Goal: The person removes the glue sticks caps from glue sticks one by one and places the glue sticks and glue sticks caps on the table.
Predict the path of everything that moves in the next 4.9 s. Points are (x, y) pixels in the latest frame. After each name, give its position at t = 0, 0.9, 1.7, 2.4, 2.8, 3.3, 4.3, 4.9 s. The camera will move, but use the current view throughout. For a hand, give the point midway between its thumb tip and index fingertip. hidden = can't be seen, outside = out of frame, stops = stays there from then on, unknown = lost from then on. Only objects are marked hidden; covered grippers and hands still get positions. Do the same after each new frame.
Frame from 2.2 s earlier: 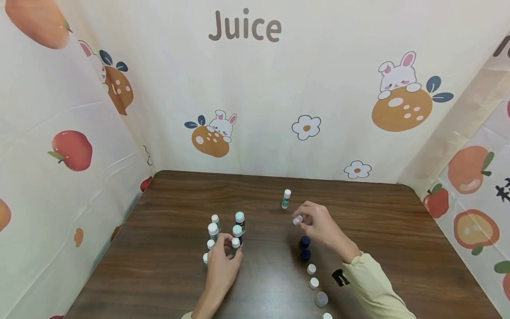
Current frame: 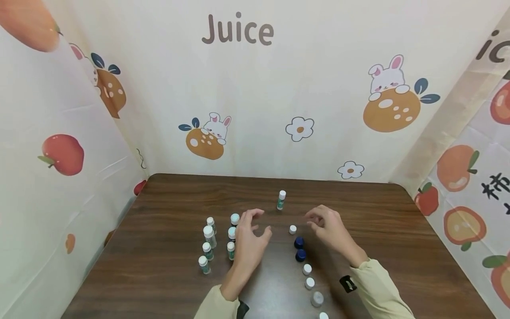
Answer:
green glue stick: (281, 202) (281, 202) (280, 200) (283, 197) (285, 202) (282, 211) (259, 242) (237, 264)
white glue stick cap: (282, 194) (282, 194) (283, 195) (289, 191) (293, 194) (291, 201) (297, 203) (293, 213)
left hand: (267, 222) (279, 206) (284, 202) (289, 198) (290, 201) (287, 211) (261, 246) (237, 266)
right hand: (308, 223) (309, 207) (295, 200) (292, 195) (289, 197) (287, 205) (294, 206) (293, 215)

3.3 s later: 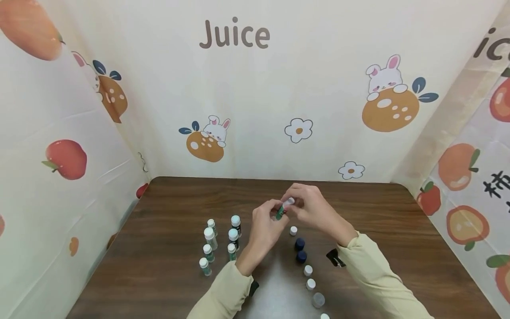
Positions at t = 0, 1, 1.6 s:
green glue stick: (281, 212) (257, 243) (236, 265)
white glue stick cap: (289, 202) (296, 203) (293, 214)
left hand: (286, 212) (260, 247) (236, 267)
right hand: (285, 206) (294, 206) (293, 216)

